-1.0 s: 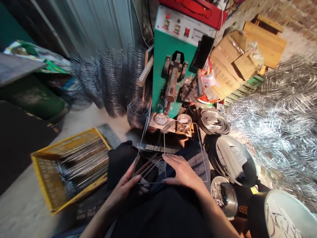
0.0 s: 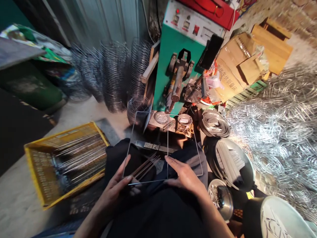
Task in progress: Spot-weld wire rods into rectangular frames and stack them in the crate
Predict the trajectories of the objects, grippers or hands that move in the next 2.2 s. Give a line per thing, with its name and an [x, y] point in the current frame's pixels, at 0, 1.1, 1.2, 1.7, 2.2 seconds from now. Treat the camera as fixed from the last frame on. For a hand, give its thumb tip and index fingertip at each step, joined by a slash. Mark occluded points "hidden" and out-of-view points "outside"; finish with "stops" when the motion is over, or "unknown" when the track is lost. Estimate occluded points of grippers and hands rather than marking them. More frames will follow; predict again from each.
rectangular wire frame: [166, 147] [162, 145] [162, 145] [165, 140] [166, 108]
flat metal strip: [167, 147] [169, 146] [169, 146] [169, 143] [169, 114]
left hand: [134, 175]/[128, 158] [135, 174]/[130, 158] [135, 174]/[130, 158] [136, 172]/[128, 158] [144, 134]/[140, 123]
right hand: [168, 184]/[165, 157] [170, 184]/[167, 157] [170, 184]/[167, 157] [170, 181]/[167, 155] [168, 140]/[171, 126]

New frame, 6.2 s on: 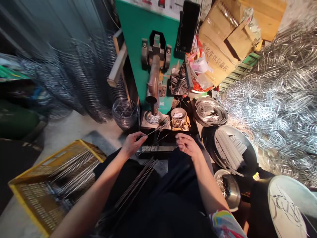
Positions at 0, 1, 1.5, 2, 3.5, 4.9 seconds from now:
thin straight wire rod: [151, 133] [146, 130] [147, 122] [144, 123] [149, 120] hidden
left hand: [148, 137]/[147, 140] [138, 139]/[140, 141] [135, 137]/[138, 139] [135, 135]/[137, 137] [140, 127]/[142, 128] unknown
right hand: [179, 139]/[177, 137] [154, 124]/[154, 130] [152, 121]/[153, 128] [151, 118]/[153, 126] [158, 120]/[160, 127] [154, 165]/[157, 166]

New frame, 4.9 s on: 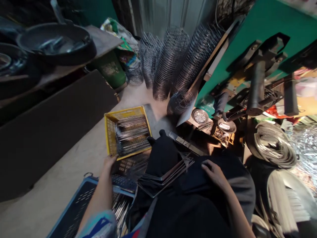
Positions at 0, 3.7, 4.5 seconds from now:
rectangular wire frame: hidden [225, 175] [220, 167]
flat metal strip: hidden [209, 164] [222, 166]
right hand: [202, 164]/[201, 166] [207, 206]/[206, 179] [215, 212]/[217, 184]

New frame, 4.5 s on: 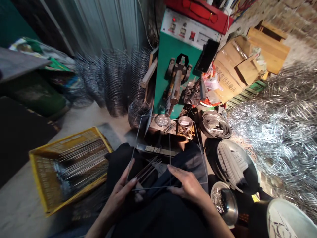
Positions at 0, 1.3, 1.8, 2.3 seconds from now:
rectangular wire frame: [167, 152] [170, 137] [170, 95] [167, 88]
flat metal strip: [170, 151] [170, 139] [168, 104] [168, 100]
left hand: [139, 177]/[133, 162] [143, 163]/[135, 148] [148, 116]/[142, 107] [148, 110]/[143, 103]
right hand: [170, 191]/[167, 167] [170, 171]/[168, 155] [171, 121]/[173, 116] [172, 116]/[174, 114]

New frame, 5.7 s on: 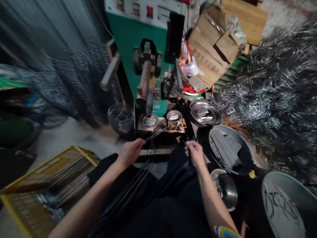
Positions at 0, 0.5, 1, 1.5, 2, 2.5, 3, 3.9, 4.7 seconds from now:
thin straight wire rod: [151, 137] [138, 137] [134, 131] [137, 126] [135, 125] [135, 125] [137, 120] [45, 168] hidden
left hand: [144, 142]/[143, 147] [125, 150]/[130, 153] [123, 145]/[128, 147] [127, 139]/[132, 142] [127, 136]/[131, 140] [127, 136]/[131, 139] [129, 126]/[133, 132] [29, 187]/[42, 184] [49, 202]/[52, 211]
right hand: [187, 142]/[187, 145] [145, 132]/[148, 137] [141, 127]/[145, 131] [143, 122]/[147, 126] [143, 120]/[147, 124] [143, 119]/[149, 125] [148, 115]/[152, 121] [143, 168]/[146, 169] [153, 160]/[155, 160]

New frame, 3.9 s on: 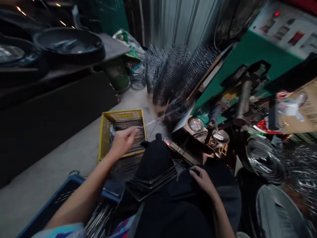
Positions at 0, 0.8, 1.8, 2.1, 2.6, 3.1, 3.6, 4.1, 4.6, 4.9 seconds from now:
rectangular wire frame: hidden hidden hidden hidden [231, 188] [186, 167] [190, 161] [214, 182] [213, 181] [212, 177]
flat metal strip: hidden hidden hidden hidden [271, 216] [282, 234] [253, 218] [202, 173] [214, 181] [213, 176]
thin straight wire rod: hidden hidden [179, 141] [180, 135] [205, 162] [170, 169] [169, 170] [171, 182] stops
left hand: [138, 131]/[139, 132] [128, 143]/[125, 148] [176, 141]/[174, 143] [175, 137]/[174, 137] [203, 170]/[210, 164] [162, 185]/[156, 163] [163, 187]/[154, 160] [182, 195]/[173, 169] [182, 197]/[171, 168] [182, 195]/[171, 166]
right hand: [190, 171]/[189, 172] [202, 172]/[200, 172] [261, 229]/outside [264, 232]/[269, 237] [273, 234]/[271, 230] [279, 234]/[276, 224] outside/[250, 210] [194, 221]/[198, 185] [202, 226]/[210, 189] [202, 223]/[209, 188]

